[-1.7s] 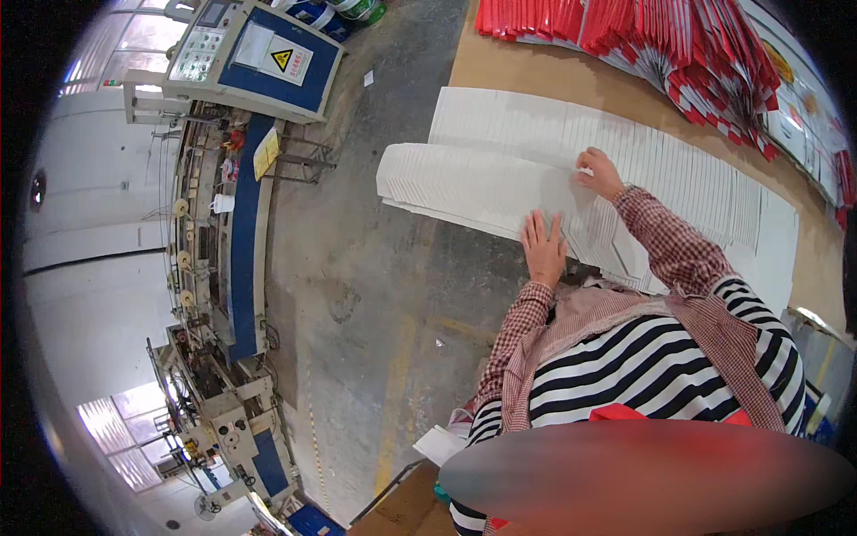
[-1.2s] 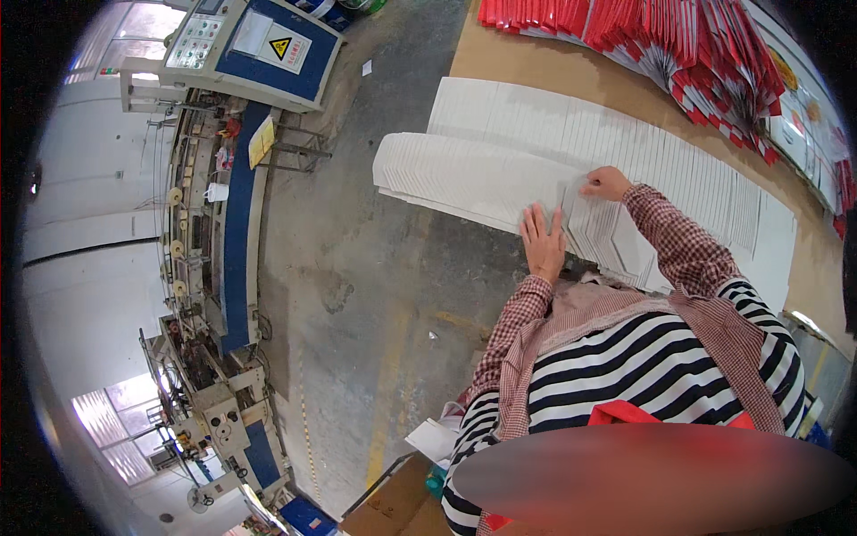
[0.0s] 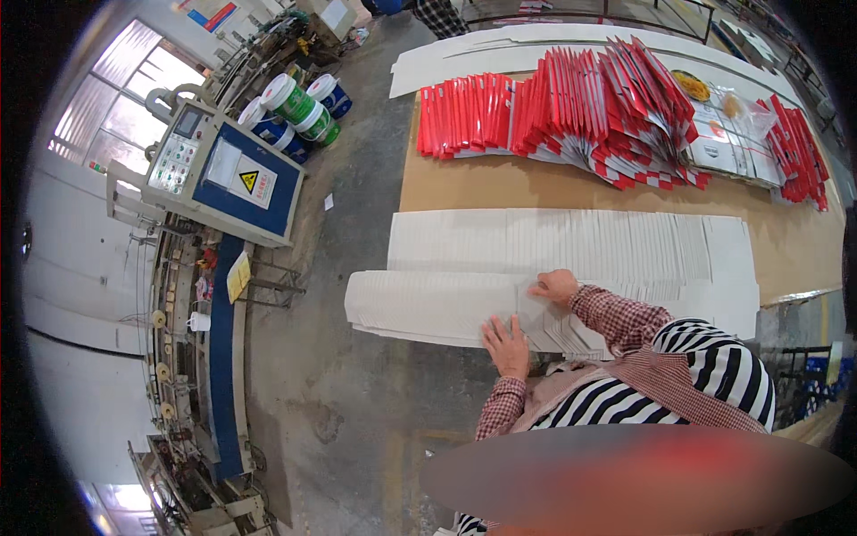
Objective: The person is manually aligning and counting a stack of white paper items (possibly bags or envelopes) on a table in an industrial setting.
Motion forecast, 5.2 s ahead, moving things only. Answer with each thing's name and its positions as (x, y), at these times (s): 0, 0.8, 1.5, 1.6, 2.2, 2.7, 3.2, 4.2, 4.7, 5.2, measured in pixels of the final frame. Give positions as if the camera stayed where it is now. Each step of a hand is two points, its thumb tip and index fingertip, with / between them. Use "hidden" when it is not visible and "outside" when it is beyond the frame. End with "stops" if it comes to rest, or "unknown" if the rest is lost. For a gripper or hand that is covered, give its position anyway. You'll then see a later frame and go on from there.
fanned stack of white paper blanks: (556, 316) (551, 311) (547, 317) (545, 318) (550, 314) (546, 315) (562, 327) (571, 312) (567, 316) (574, 309)
right hand: (531, 292)/(545, 288) (540, 285)/(558, 282) (541, 285)/(557, 280) (541, 285)/(556, 280) (543, 285)/(558, 279) (541, 286)/(551, 268) (540, 293)/(546, 276) (572, 257)/(582, 266) (545, 274)/(561, 280) (563, 258)/(578, 266)

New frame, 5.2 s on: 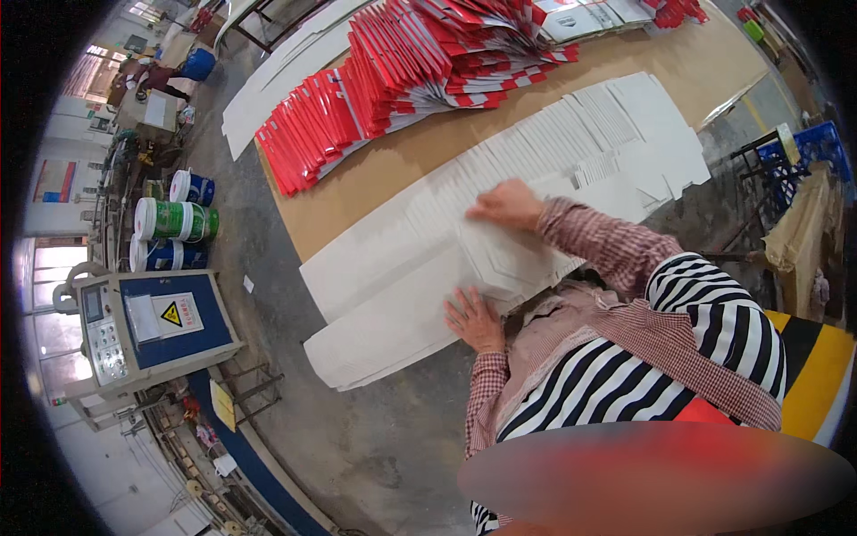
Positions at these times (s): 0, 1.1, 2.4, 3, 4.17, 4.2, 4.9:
fanned stack of white paper blanks: (516, 252) (510, 265) (516, 260) (499, 268) stops
right hand: (473, 215)/(493, 210) (474, 237)/(489, 228) (477, 241)/(479, 222) (477, 229)/(486, 223) (487, 227)/(491, 213) (489, 227)/(491, 212) (493, 247)/(493, 227)

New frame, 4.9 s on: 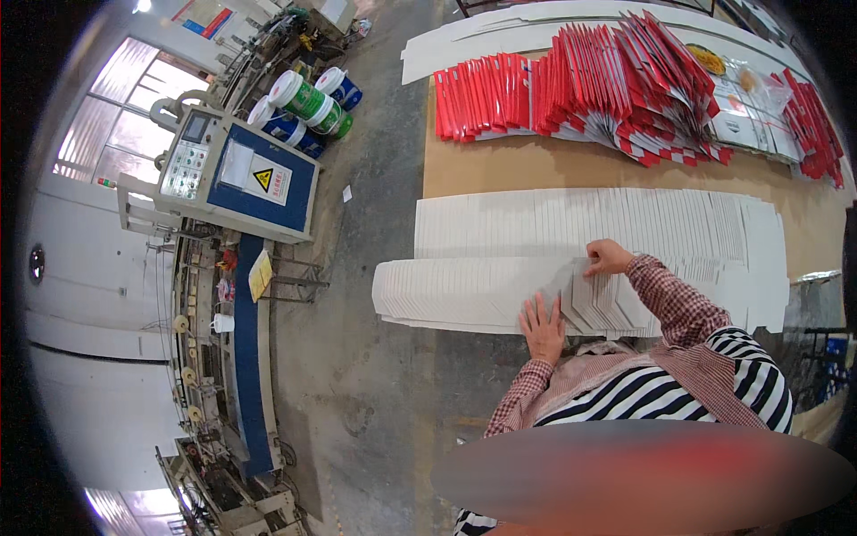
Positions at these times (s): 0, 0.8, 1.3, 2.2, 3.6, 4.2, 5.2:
right hand: (586, 277)/(595, 262) (589, 248)/(606, 250) (580, 258)/(593, 259) (581, 264)/(589, 258) (581, 261)/(590, 259) (584, 260)/(591, 257) (589, 251)/(598, 249)

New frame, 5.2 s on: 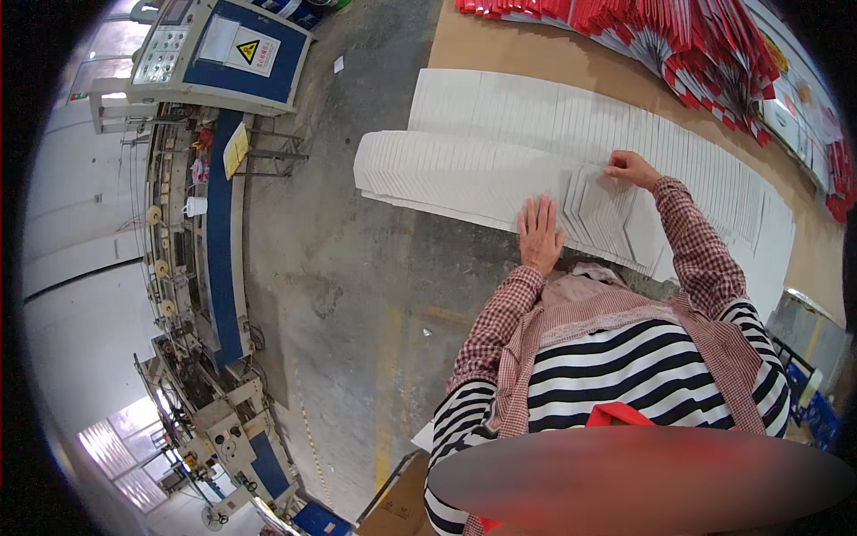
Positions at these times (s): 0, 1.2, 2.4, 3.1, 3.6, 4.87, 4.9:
fanned stack of white paper blanks: (589, 209) (589, 209) (623, 223) (644, 226) (646, 226) (656, 232) (654, 231)
right hand: (606, 168)/(615, 169) (604, 189)/(609, 170) (729, 259)/(744, 251) (721, 274)/(727, 267) (721, 273)/(724, 267) (727, 279)/(729, 274) (727, 278)/(729, 273)

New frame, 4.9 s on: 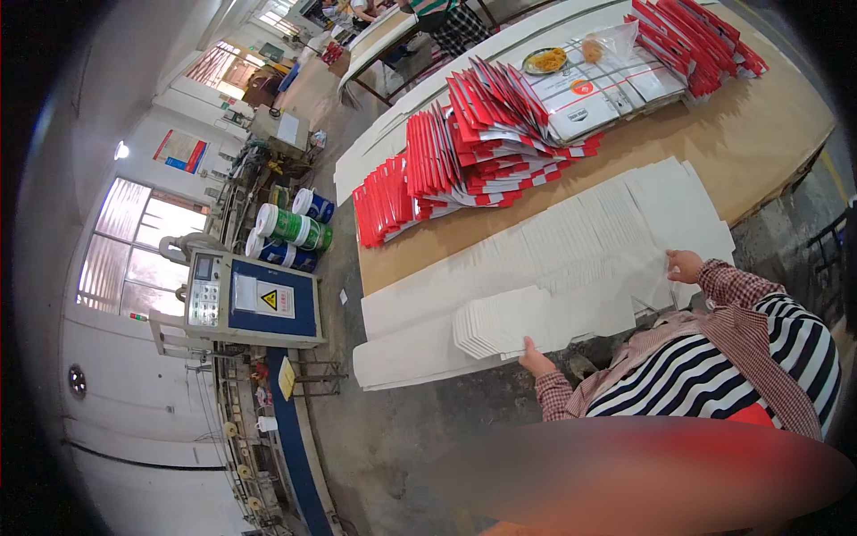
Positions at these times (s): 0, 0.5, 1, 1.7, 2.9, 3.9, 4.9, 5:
fanned stack of white paper blanks: (562, 310) (560, 306) (560, 301) (567, 306) (567, 307) (560, 313) (544, 326) (537, 325)
left hand: (527, 338)/(529, 342) (529, 336)/(532, 340) (533, 334)/(533, 337) (530, 338)/(540, 341) (537, 340)/(541, 348) (539, 346)/(552, 352) (532, 350)/(516, 349) (532, 342)/(502, 339)
right hand: (670, 281)/(672, 273) (674, 278)/(676, 273) (675, 275)/(678, 270) (677, 272)/(680, 267) (686, 272)/(687, 266) (691, 258)/(691, 254) (534, 292)/(525, 288) (503, 299)/(496, 296)

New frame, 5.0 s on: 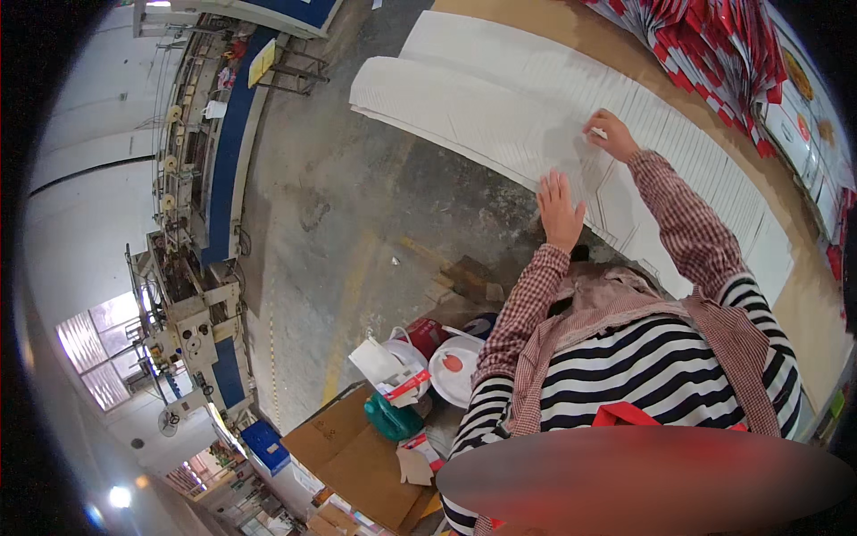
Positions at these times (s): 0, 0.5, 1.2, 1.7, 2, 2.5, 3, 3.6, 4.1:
left hand: (583, 204)/(560, 173) (581, 204)/(560, 171) (581, 206)/(561, 173) (581, 207)/(561, 176) (579, 211)/(565, 178) (586, 214)/(574, 181) (584, 216)/(570, 180) (587, 217)/(577, 181) (590, 216)/(577, 180)
right hand: (591, 139)/(588, 129) (580, 128)/(585, 122) (576, 124)/(579, 120) (576, 128)/(587, 129) (589, 131)/(592, 127) (589, 145)/(598, 143) (591, 140)/(596, 134) (601, 145)/(603, 141) (603, 151)/(603, 147)

